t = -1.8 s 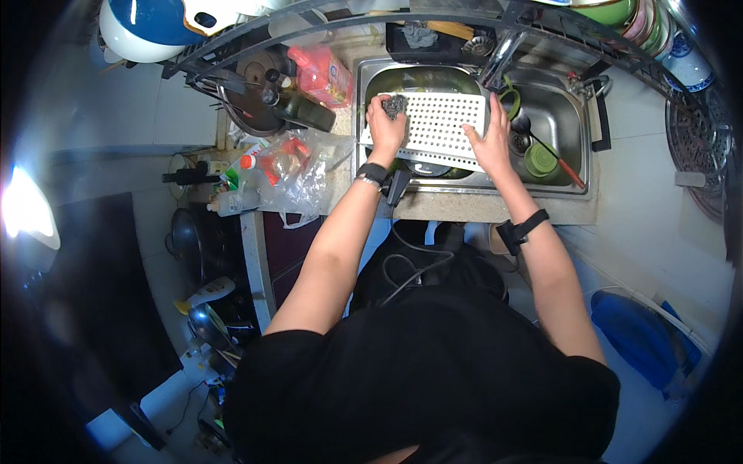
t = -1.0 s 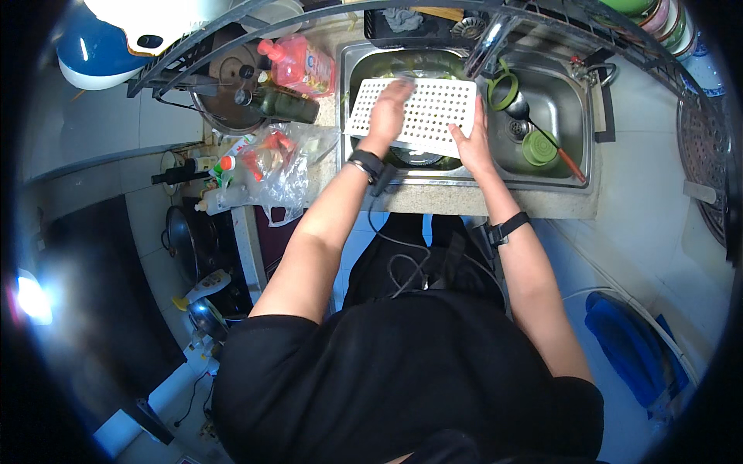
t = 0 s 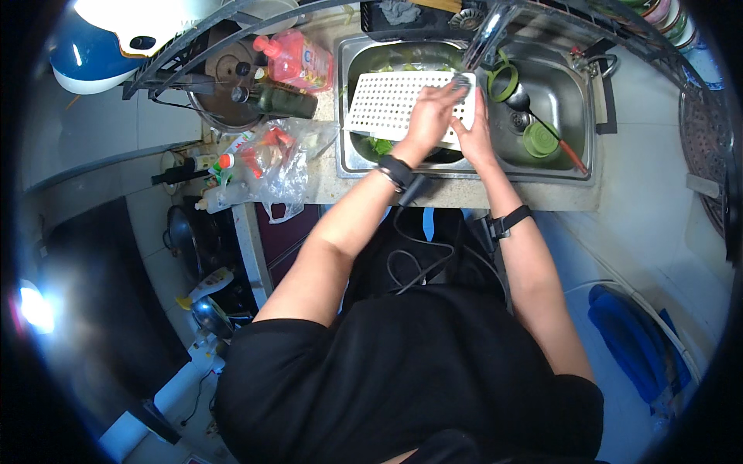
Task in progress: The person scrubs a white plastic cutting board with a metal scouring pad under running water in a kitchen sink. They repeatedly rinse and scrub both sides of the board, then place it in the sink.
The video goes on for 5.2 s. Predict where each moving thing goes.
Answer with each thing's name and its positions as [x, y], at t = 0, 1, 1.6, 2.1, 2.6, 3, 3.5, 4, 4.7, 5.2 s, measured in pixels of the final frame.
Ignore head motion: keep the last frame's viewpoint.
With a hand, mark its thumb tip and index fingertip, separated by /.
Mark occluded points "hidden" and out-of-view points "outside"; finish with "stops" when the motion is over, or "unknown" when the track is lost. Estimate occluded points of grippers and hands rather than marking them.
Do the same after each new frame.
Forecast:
metal scouring pad: [460, 84] [442, 88] [430, 72] [473, 122] [472, 72] [353, 84] [360, 77] [415, 89] stops
left hand: [438, 100]/[447, 87] [432, 110]/[447, 100] [425, 89]/[433, 78] [466, 120]/[479, 114] [458, 96]/[470, 89] [356, 90]/[361, 77] [365, 76]/[357, 75] [418, 96]/[413, 78] stops
right hand: [452, 117]/[480, 87] [453, 118]/[478, 88] [448, 126]/[479, 102] [444, 133]/[474, 116] [445, 131]/[479, 112] [448, 133]/[478, 100] [450, 134]/[479, 100] [474, 74]/[490, 66] [481, 54]/[486, 54] [479, 60]/[483, 57]

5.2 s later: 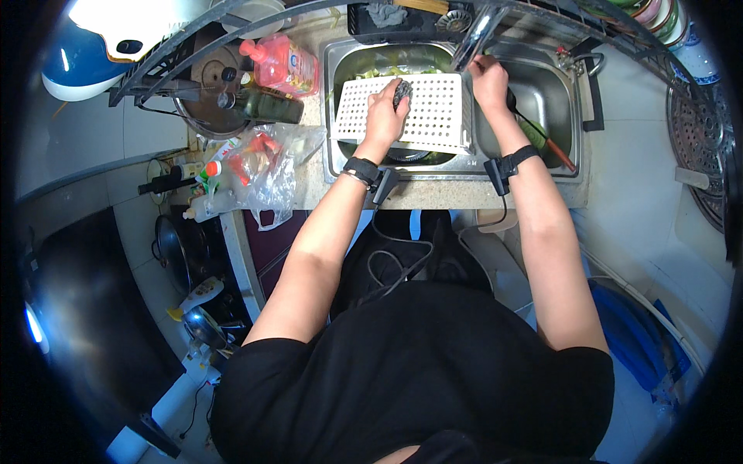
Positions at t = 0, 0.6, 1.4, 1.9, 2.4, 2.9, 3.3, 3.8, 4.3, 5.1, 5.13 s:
metal scouring pad: [403, 92] [397, 83] [408, 79] [458, 95] [463, 96] [468, 119] [464, 112] [404, 99] [437, 127] [357, 103] [357, 102]
left hand: [406, 102]/[397, 83] [406, 88]/[397, 72] [407, 80]/[409, 74] [449, 105]/[451, 85] [462, 106]/[464, 97] [462, 109]/[468, 101] [463, 106]/[466, 101] [399, 111]/[399, 101] [416, 136]/[424, 131] [394, 112]/[395, 104] [387, 109]/[387, 101]
right hand: [466, 61]/[470, 58] [442, 113]/[469, 86] [436, 120]/[468, 92] [435, 120]/[465, 100] [433, 130]/[461, 113] [431, 131]/[461, 112] [432, 127]/[470, 109] [448, 119]/[463, 97] [459, 113]/[463, 97] [456, 112]/[463, 96] [453, 113]/[463, 97]

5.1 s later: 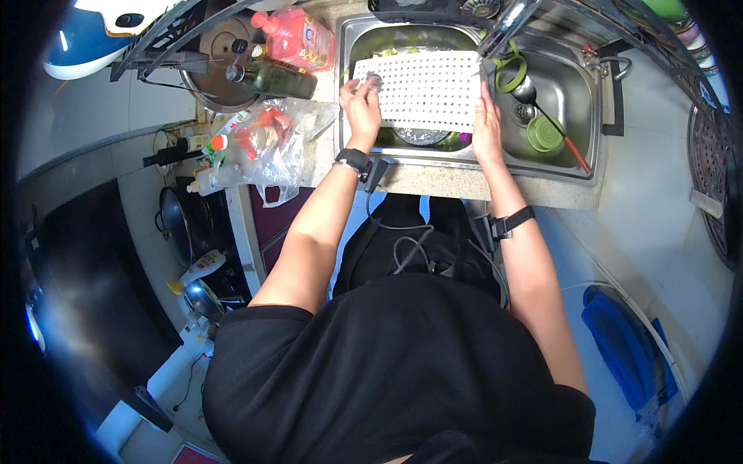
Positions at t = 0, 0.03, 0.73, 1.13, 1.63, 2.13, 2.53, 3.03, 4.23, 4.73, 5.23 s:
white perforated plastic board: [416, 90] [415, 91] [416, 92] [416, 92] [422, 90] [418, 93] [418, 93] [420, 96] [510, 114] stops
metal scouring pad: [373, 81] [372, 80] [371, 68] [383, 64] [365, 64] [350, 75] [350, 79] [346, 97] [463, 87] [467, 101] [482, 61]
left hand: [410, 94]/[413, 86] [404, 90]/[404, 82] [394, 75]/[396, 64] [399, 71]/[398, 59] [376, 65]/[377, 55] [359, 78]/[359, 73] [357, 89]/[361, 80] [357, 96]/[346, 92] [458, 94]/[463, 85] [470, 102]/[474, 94] [477, 82]/[482, 75]
right hand: [476, 100]/[484, 84] [472, 101]/[483, 84] [465, 104]/[484, 80] [465, 105]/[484, 80] [466, 104]/[484, 80] [468, 103]/[485, 79] [469, 103]/[484, 79] [470, 110]/[487, 89] [462, 121]/[491, 80] [484, 131]/[500, 80] [486, 129]/[501, 79]

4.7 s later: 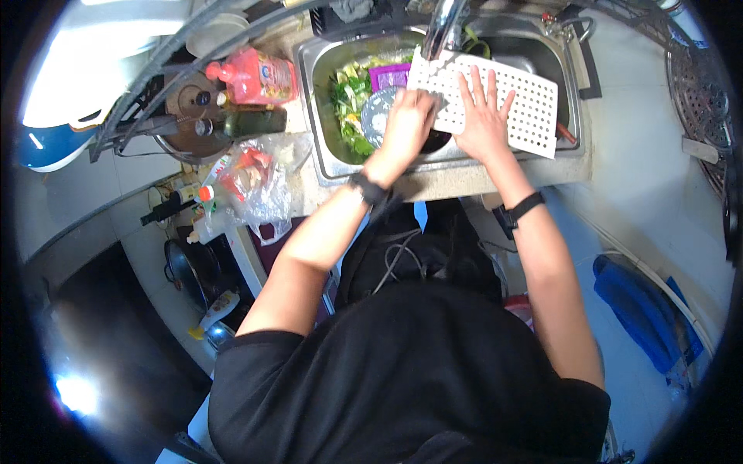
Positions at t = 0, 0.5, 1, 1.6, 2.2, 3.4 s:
metal scouring pad: [433, 102] [439, 57] [434, 103] [417, 49] [431, 97] [442, 92]
left hand: [436, 103]/[438, 93] [439, 80]/[442, 72] [429, 94]/[439, 86] [415, 68]/[422, 62] [422, 83]/[434, 86] [433, 94]/[437, 89]

